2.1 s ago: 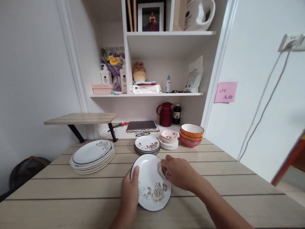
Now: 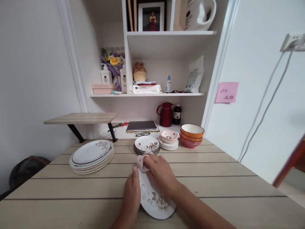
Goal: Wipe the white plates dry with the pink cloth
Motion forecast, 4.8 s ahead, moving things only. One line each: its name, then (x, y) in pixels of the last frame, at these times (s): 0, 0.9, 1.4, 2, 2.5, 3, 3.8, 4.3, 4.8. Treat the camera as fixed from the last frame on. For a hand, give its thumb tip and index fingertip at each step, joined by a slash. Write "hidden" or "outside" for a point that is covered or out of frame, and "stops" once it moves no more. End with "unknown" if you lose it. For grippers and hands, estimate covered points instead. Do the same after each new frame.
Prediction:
white floral plate: (155, 191) (146, 181) (149, 182) (154, 188) (150, 184) (151, 183) (151, 184) (148, 182) hidden
pink cloth: (142, 163) (158, 180) (157, 166) (144, 162) (158, 184) (153, 161) (151, 162) (154, 199) (152, 165)
left hand: (138, 166)/(145, 170) (132, 167)/(135, 166) (134, 167)/(137, 168) (135, 166)/(143, 170) (132, 165)/(139, 170) (134, 166)/(140, 169) (132, 166)/(140, 169) (129, 166)/(137, 169) unknown
right hand: (150, 168)/(145, 167) (167, 191)/(161, 184) (165, 171)/(160, 165) (151, 165)/(148, 166) (169, 190)/(164, 186) (159, 167)/(155, 162) (159, 168)/(154, 165) (162, 203)/(158, 206) (159, 171)/(154, 169)

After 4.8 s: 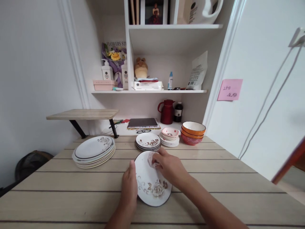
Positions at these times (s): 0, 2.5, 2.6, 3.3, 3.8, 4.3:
white floral plate: hidden hidden (154, 180) (150, 180) (152, 176) (149, 175)
pink cloth: (153, 160) (147, 160) (153, 158) (140, 210) (142, 195) (161, 183)
right hand: (160, 166)/(155, 164) (151, 168)/(147, 165) (155, 164)/(152, 161) (148, 212)/(149, 219) (151, 202)/(150, 207) (169, 185)/(165, 189)

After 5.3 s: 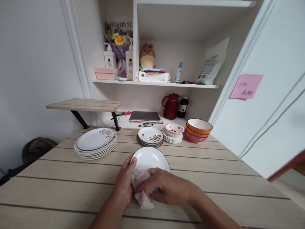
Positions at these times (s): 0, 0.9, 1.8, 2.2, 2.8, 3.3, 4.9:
white floral plate: (150, 169) (152, 173) (146, 166) (148, 169) (162, 165) hidden (160, 162)
pink cloth: (144, 189) (143, 159) (168, 151) (169, 150) (171, 147) (172, 145) (143, 157)
left hand: (138, 157)/(139, 153) (134, 155)/(140, 154) (136, 159)/(132, 153) (137, 156)/(134, 151) (151, 168)/(162, 158) unknown
right hand: (153, 198)/(152, 206) (150, 180)/(141, 173) (169, 144)/(168, 149) (160, 163)/(155, 149) (173, 157)/(165, 144) (176, 142)/(173, 137) (141, 174)/(137, 169)

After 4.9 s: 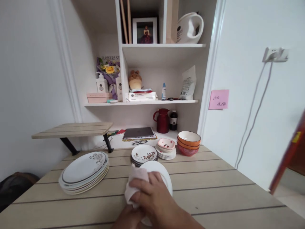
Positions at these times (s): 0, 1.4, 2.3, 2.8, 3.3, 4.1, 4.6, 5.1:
white floral plate: (154, 185) (130, 179) (145, 192) (156, 201) (140, 189) (149, 199) (154, 201) (159, 200)
pink cloth: (136, 183) (150, 173) (133, 191) (143, 173) (154, 181) (149, 192) (160, 164) (133, 191)
left hand: (145, 205)/(146, 185) (130, 183)/(129, 171) unknown
right hand: (134, 204)/(130, 198) (146, 190)/(144, 188) (133, 210)/(129, 213) (144, 187)/(137, 182) (161, 186)/(153, 182) (156, 203)/(149, 195) (161, 166)/(159, 161) (136, 208)/(131, 212)

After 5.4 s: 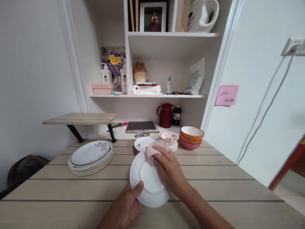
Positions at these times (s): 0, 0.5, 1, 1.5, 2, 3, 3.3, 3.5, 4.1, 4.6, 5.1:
white floral plate: (150, 179) (132, 166) (145, 169) (159, 181) (151, 176) (147, 177) (144, 176) (143, 175) (141, 173) (158, 191) (156, 188)
pink cloth: (156, 152) (139, 170) (164, 156) (164, 149) (164, 151) (162, 152) (148, 166) (148, 176) (151, 172) (152, 162) (153, 159)
left hand: (144, 181)/(148, 168) (129, 168)/(136, 160) (148, 184)/(146, 171) (150, 183)/(162, 176) unknown
right hand: (157, 160)/(150, 157) (139, 185)/(134, 186) (162, 154)/(161, 148) (168, 155)/(159, 148) (162, 166)/(157, 149) (161, 160)/(160, 155) (150, 182)/(147, 173) (154, 183)/(148, 177) (155, 180)/(153, 177) (155, 168)/(151, 161) (154, 168)/(149, 165)

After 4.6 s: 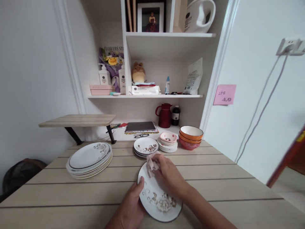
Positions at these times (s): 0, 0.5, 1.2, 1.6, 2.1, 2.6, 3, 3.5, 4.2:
white floral plate: (159, 192) (157, 190) (151, 182) (147, 179) (154, 188) (152, 183) (137, 171) (155, 186) (154, 187)
pink cloth: (152, 163) (153, 160) (152, 164) (149, 165) (149, 167) (148, 163) (144, 181) (152, 161) (148, 164)
left hand: (146, 176)/(154, 172) (148, 183)/(148, 168) (145, 184)/(143, 166) (142, 180)/(140, 166) (149, 191)/(147, 170) (145, 183)/(144, 169) (133, 172)/(135, 165) (146, 179)/(148, 170) (146, 182)/(146, 169)
right hand: (156, 169)/(151, 162) (154, 169)/(150, 166) (162, 171)/(153, 158) (159, 172)/(147, 166) (154, 170)/(146, 164) (155, 167)/(147, 162) (150, 186)/(145, 185) (161, 167)/(152, 159) (158, 168)/(147, 163)

